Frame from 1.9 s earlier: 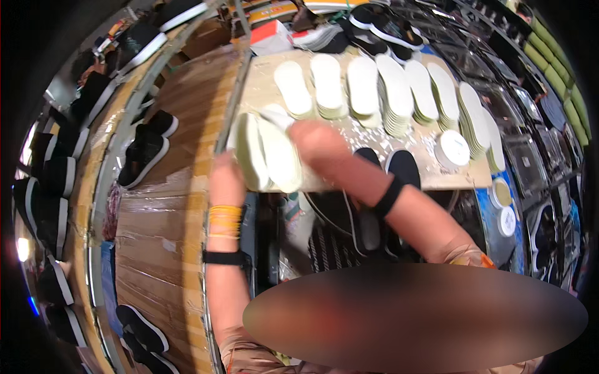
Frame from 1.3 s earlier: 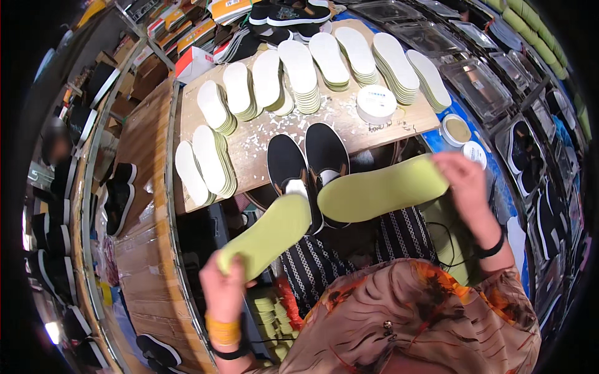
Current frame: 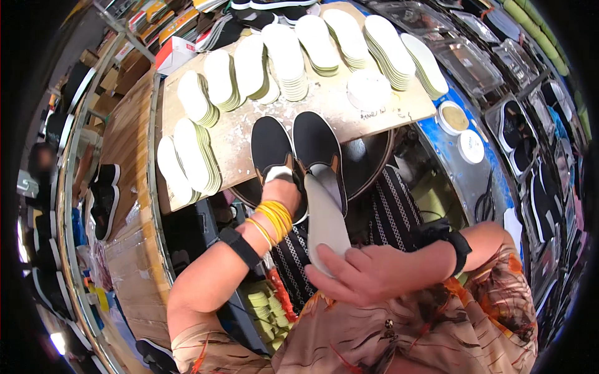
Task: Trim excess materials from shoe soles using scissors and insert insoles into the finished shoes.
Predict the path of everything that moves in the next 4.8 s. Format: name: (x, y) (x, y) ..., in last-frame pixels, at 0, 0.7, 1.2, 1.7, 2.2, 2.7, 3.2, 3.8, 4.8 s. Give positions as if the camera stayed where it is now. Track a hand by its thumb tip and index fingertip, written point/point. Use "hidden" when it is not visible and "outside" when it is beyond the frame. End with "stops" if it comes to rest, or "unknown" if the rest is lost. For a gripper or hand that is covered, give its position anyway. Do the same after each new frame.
pair of black slip-on shoes: (298, 159) (296, 162) (298, 157) (297, 157) (269, 213) hidden hidden hidden hidden
pair of black slip-on shoes: (517, 133) (517, 133) (517, 133) (517, 133) (517, 133) (517, 133) (517, 133) (496, 100) (324, 175)
white and green insole: (278, 175) hidden hidden (283, 182) (232, 237) hidden hidden hidden hidden
white and green insole: (327, 223) (326, 200) (314, 176) (312, 204) (309, 248) hidden hidden hidden hidden
left hand: (290, 198)/(284, 198) (274, 203)/(280, 176) (307, 182)/(289, 177) (312, 185)/(302, 178) (267, 241)/(244, 200) unknown
right hand: (337, 276)/(311, 265) (337, 246)/(329, 237) (323, 199)/(324, 195) (341, 202)/(326, 189) (366, 152)/(349, 127) (302, 257)/(283, 247) (349, 220)/(327, 203) (485, 108)/(487, 99) (316, 251)/(312, 238)

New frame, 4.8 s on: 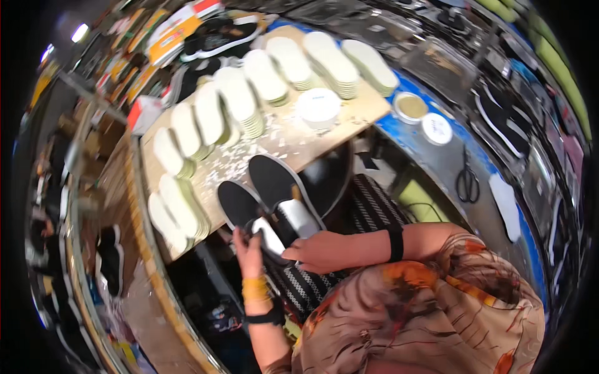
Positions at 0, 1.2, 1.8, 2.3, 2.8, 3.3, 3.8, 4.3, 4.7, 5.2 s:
pair of black slip-on shoes: (270, 206) (235, 266) (265, 267) (260, 264) (266, 259) (249, 236) (269, 198) stops
black scissors: (467, 178) (318, 210) (287, 213) (297, 207) (303, 205) (460, 180) (462, 175) stops
left hand: (256, 231)/(240, 225) (231, 286)/(238, 272) (245, 286)/(252, 272) (248, 282)/(257, 268) (243, 278)/(256, 263) (239, 252)/(251, 234) (277, 225)/(268, 222) (129, 167)/(131, 165) (284, 108)/(272, 91) (272, 104)/(271, 92)
right hand: (304, 269)/(297, 258) (305, 221)/(298, 214) (282, 234)/(283, 208) (292, 228)/(293, 201) (305, 219)/(303, 197) (463, 182)/(468, 167) (321, 211)/(305, 193) (334, 107)/(327, 98) (301, 84)/(299, 82) (291, 91)/(292, 90)

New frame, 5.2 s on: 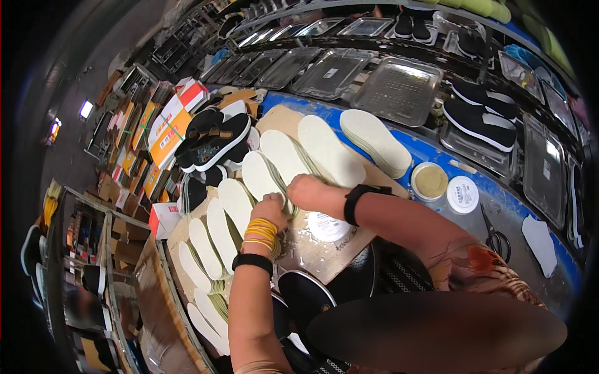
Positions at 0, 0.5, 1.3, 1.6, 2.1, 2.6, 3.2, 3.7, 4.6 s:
pair of black slip-on shoes: (298, 304) (298, 304) (298, 304) (298, 304) (298, 302) (298, 303) (297, 312) (297, 313) (256, 342)
white and green insole: (262, 180) (199, 253) (299, 363) (289, 350) (282, 320) (281, 321) (283, 333) (287, 331) hidden
white and green insole: (285, 157) (311, 147) outside outside outside outside outside (323, 335) hidden
left hand: (282, 213)/(278, 199) (175, 290)/(184, 283) outside/(313, 366) (307, 365)/(300, 352) (292, 335)/(289, 325) (293, 340)/(290, 322) (306, 331)/(295, 329) (315, 336)/(299, 322) (254, 361)/(245, 345)
right hand: (298, 196)/(299, 193) (389, 130)/(370, 119) outside outside outside outside outside (335, 335)/(333, 332) (357, 304)/(351, 297)

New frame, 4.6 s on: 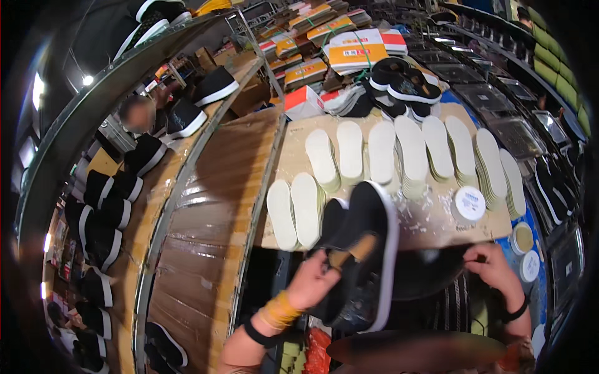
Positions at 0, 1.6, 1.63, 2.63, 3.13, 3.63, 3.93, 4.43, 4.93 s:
pair of black slip-on shoes: (554, 189) (562, 183) (563, 180) (405, 268) (398, 266) (383, 319) (380, 316) (374, 303) (343, 286)
black scissors: (523, 312) (523, 312) (523, 312) (524, 311) (525, 311) (446, 301) (440, 303) (443, 309) (413, 307)
left hand: (336, 270)/(337, 249) (386, 287)/(383, 285) (388, 286)/(384, 284) (386, 278)/(370, 279) (372, 284)/(363, 288) (339, 329)/(346, 314) (336, 322)/(338, 315) (336, 312)/(341, 302) (348, 310)/(350, 296)
right hand: (466, 271)/(467, 262) (565, 201)/(567, 202) (565, 203)/(566, 205) (504, 297)/(509, 290) (522, 327)/(536, 311) (434, 322)/(438, 293) (431, 321)/(433, 301) (433, 327)/(436, 309) (408, 326)/(411, 303)

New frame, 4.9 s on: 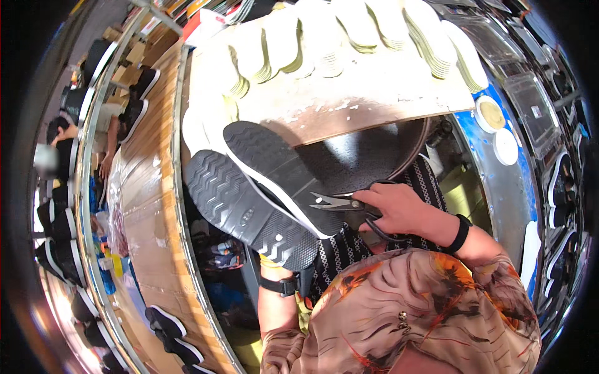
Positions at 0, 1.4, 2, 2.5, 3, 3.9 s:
black scissors: (354, 205) (319, 206) (295, 235) (297, 237) (299, 236) (379, 197)
left hand: (292, 221)/(291, 204) (168, 290)/(166, 297) outside (218, 373)/outside (190, 341)/(175, 336) (171, 280)/(160, 274)
right hand: (364, 228)/(360, 198) (329, 213)/(317, 195) (308, 236)/(295, 218) (312, 234)/(296, 224) (318, 240)/(307, 218) (366, 214)/(369, 194)

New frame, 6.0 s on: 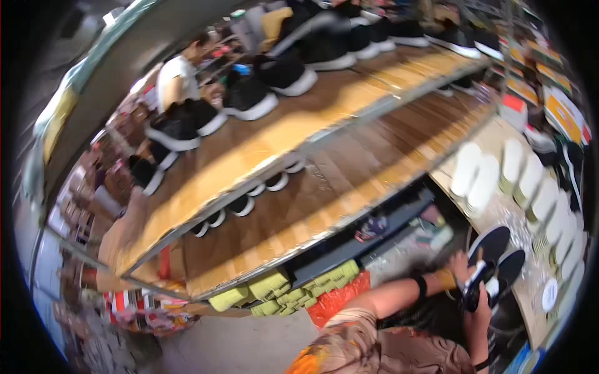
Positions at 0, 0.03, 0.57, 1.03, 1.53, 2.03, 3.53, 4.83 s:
pair of black slip-on shoes: (493, 264) (493, 265) (497, 269) (465, 275) (467, 281) (465, 292) (511, 275) (519, 262)
black scissors: (473, 292) (474, 293) (527, 337) (531, 306) (526, 315) (534, 319) hidden hidden
white and green insole: hidden hidden hidden hidden hidden hidden (528, 169) (528, 142)
white and green insole: hidden hidden hidden hidden hidden hidden (548, 186) (553, 159)
left hand: (473, 266)/(465, 256) (469, 267)/(463, 257) (476, 272)/(471, 269) (444, 268)/(447, 271) (450, 276)/(453, 276) (447, 289)/(450, 286) (487, 284)/(484, 278) (509, 146)/(508, 144)
right hand: (469, 304)/(484, 280) (471, 306)/(487, 283) (490, 346)/(490, 339) (492, 312)/(504, 301) (485, 321)/(499, 309) (492, 328)/(503, 320) (491, 310)/(510, 295) (559, 189)/(558, 183)

